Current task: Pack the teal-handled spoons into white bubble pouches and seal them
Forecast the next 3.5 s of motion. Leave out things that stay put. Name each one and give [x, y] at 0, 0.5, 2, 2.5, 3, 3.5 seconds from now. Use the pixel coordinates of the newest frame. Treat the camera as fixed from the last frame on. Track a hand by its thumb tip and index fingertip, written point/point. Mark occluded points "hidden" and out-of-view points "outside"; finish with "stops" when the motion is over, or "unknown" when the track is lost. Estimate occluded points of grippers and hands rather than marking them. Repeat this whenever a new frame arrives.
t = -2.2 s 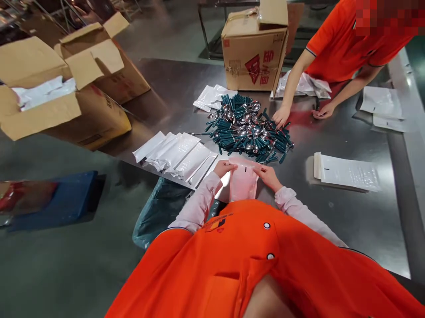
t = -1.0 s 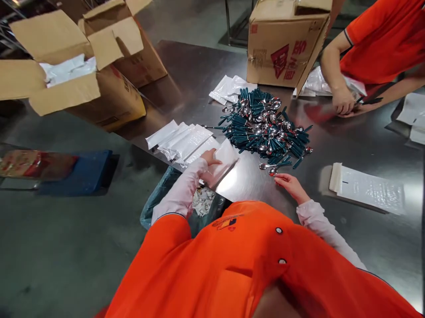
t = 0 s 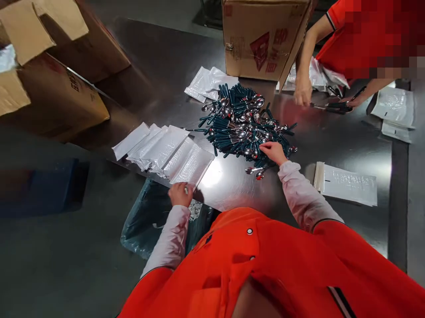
bunch of teal-handled spoons: hidden hidden hidden [237, 127] [239, 128] [253, 162]
left hand: [191, 187]/[191, 183] [241, 146]/[243, 145] [233, 170]/[233, 171] [236, 162]/[235, 162] [243, 142]/[236, 123] [252, 164]/[253, 159]
right hand: [261, 148]/[258, 148] [257, 145]/[255, 144] [231, 145]/[228, 140] [233, 135]/[232, 130] [242, 121]/[243, 118] [241, 169]/[240, 161]

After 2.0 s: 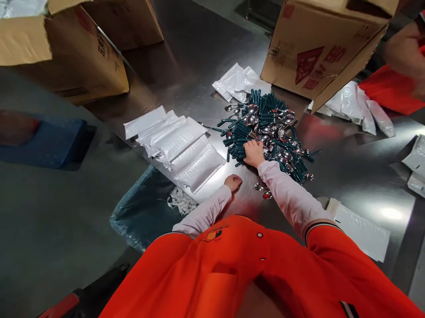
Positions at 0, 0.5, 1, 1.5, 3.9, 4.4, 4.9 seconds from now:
bunch of teal-handled spoons: hidden [260, 140] [265, 144] [273, 187] [243, 191] [267, 192] [264, 197]
left hand: [241, 181]/[240, 182] [247, 173]/[246, 173] [264, 159]/[263, 137] [268, 186]/[271, 181] [253, 191]/[254, 188] [261, 200]/[259, 194] [259, 206]/[260, 200]
right hand: [246, 155]/[245, 148] [254, 147]/[254, 141] [272, 139]/[273, 136] [260, 194]/[262, 185] [276, 193]/[272, 187] [270, 202]/[269, 199] [300, 205]/[303, 199]

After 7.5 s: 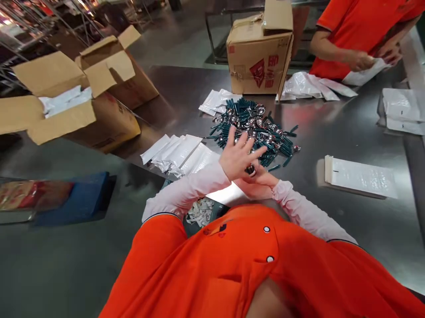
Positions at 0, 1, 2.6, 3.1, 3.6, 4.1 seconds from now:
white bubble pouch: [278, 183] [258, 193] [246, 181] [248, 182] [250, 180] [225, 164]
bunch of teal-handled spoons: [250, 170] [253, 183] hidden hidden hidden hidden
left hand: [253, 165]/[263, 150] [250, 187]/[240, 185] [217, 180]/[216, 174] [240, 172]/[241, 170] [244, 171]/[240, 158] [226, 152]/[221, 150]

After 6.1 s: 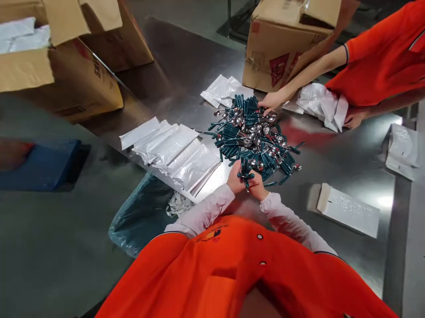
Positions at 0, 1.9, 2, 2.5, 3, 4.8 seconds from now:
white bubble pouch: [349, 210] [349, 210] [349, 210] [349, 210] [349, 210] [278, 200]
bunch of teal-handled spoons: [246, 172] [245, 191] [245, 191] [261, 186] [276, 199] [247, 198]
right hand: [242, 177]/[240, 180] [259, 186]/[254, 185] [267, 178]/[267, 175] [314, 196]/[313, 194] [291, 210]/[283, 202] [254, 198]/[251, 198]

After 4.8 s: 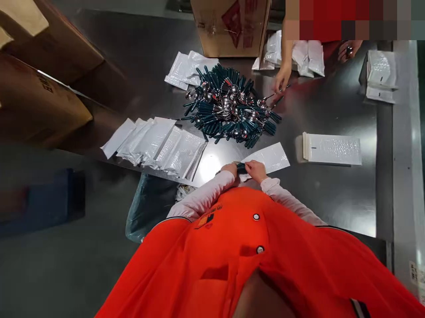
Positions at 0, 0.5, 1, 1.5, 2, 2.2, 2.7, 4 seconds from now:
white bubble pouch: [267, 160] [265, 167] [252, 174] [235, 182] [233, 181] [234, 176] [237, 180] [220, 163]
bunch of teal-handled spoons: [239, 168] [226, 160] [228, 162] [230, 165] hidden hidden hidden hidden
left hand: [236, 173]/[235, 167] [237, 166]/[236, 157] [247, 155]/[255, 143] [227, 169]/[230, 164] [236, 161]/[234, 162] [196, 133]/[199, 137] unknown
right hand: [245, 165]/[243, 166] [241, 166]/[241, 158] unknown

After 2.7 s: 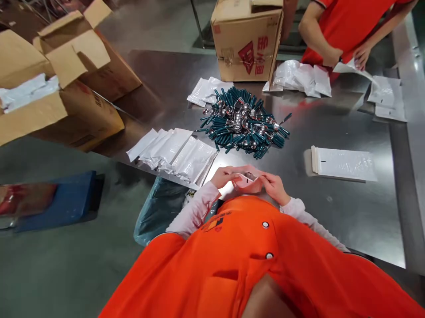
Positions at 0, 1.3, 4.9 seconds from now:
white bubble pouch: [246, 181] [231, 167] [192, 153]
right hand: [258, 175]/[254, 176] [260, 160]/[257, 160] unknown

